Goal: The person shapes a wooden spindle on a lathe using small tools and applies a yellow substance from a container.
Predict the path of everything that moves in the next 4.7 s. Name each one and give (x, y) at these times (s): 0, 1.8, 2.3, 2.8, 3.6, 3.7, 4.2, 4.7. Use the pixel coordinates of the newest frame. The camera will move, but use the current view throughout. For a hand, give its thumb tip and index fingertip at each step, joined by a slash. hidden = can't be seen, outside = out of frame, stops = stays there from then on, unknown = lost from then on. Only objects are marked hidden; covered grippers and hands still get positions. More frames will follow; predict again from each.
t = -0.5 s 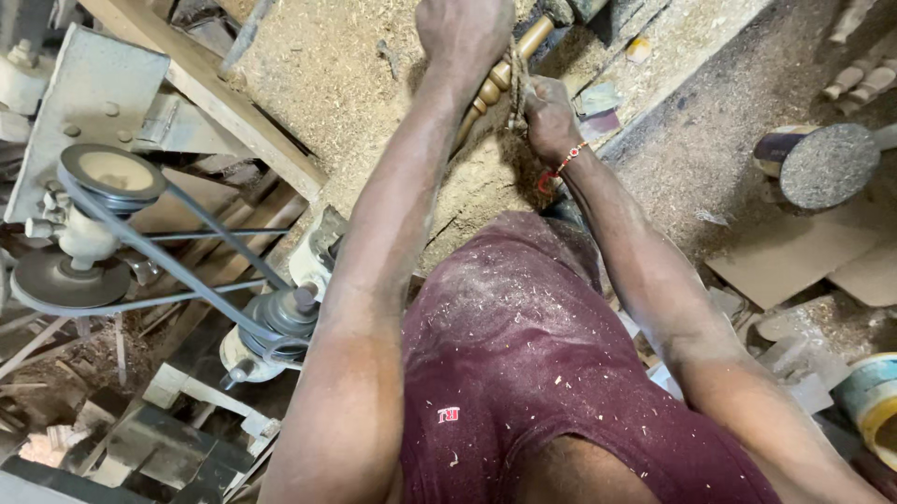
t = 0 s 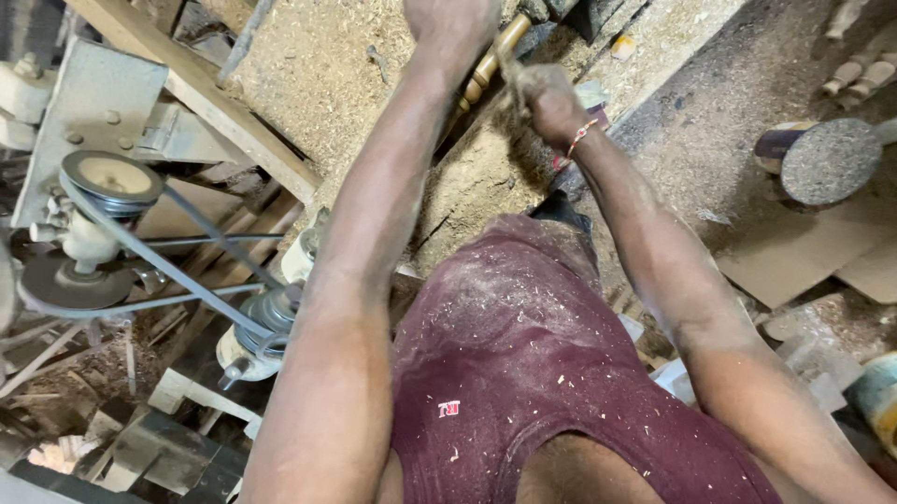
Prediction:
brown twisted rope: (512, 78) hidden (415, 66) (485, 83) (473, 179) (473, 177) (509, 135) (466, 158)
left hand: outside outside/(448, 6) unknown
right hand: (525, 73)/(531, 107) (464, 85)/(434, 50) (463, 71)/(436, 48) (484, 42)/(454, 45) (514, 155)/(504, 150) (516, 152)/(509, 147) (557, 156)/(539, 124) outside

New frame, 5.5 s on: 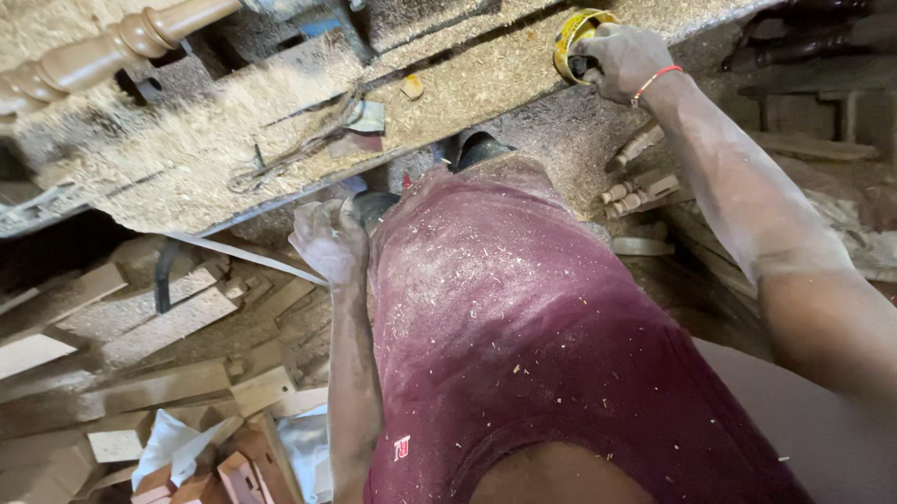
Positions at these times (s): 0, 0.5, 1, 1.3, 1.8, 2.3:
small dark polishing rag: (579, 63) (578, 45) (548, 24) (588, 20) (621, 16) outside
left hand: (347, 207)/(339, 207) (425, 159)/(430, 151) (483, 139)/(487, 102) (452, 168)/(443, 143) (382, 209)/(386, 187) (364, 240)/(354, 230)
right hand: (597, 69)/(587, 56) (587, 50)/(586, 34) (567, 20)/(564, 14) (590, 35)/outside (627, 32)/outside outside

